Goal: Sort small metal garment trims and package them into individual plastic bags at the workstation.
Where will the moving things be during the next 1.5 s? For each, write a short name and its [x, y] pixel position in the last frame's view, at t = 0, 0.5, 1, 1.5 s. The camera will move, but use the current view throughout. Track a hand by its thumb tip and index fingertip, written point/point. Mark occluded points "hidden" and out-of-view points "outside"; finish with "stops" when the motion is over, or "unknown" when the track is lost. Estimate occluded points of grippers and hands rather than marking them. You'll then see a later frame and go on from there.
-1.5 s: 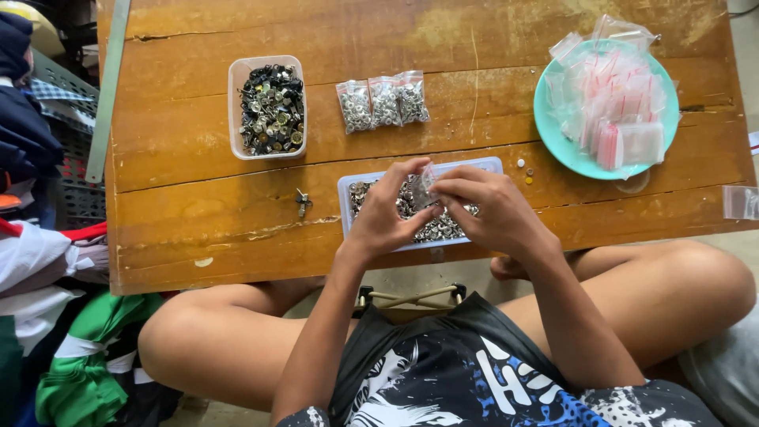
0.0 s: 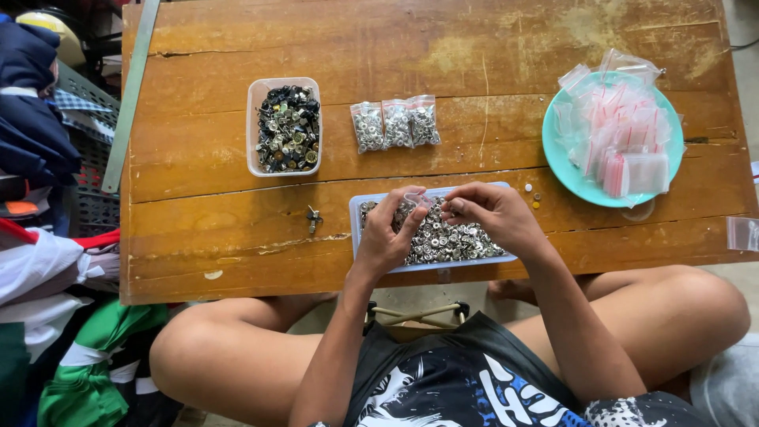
small clear zip bag: [413, 208] [428, 215] stops
left hand: [428, 212]/[427, 200] [443, 226]/[438, 196] stops

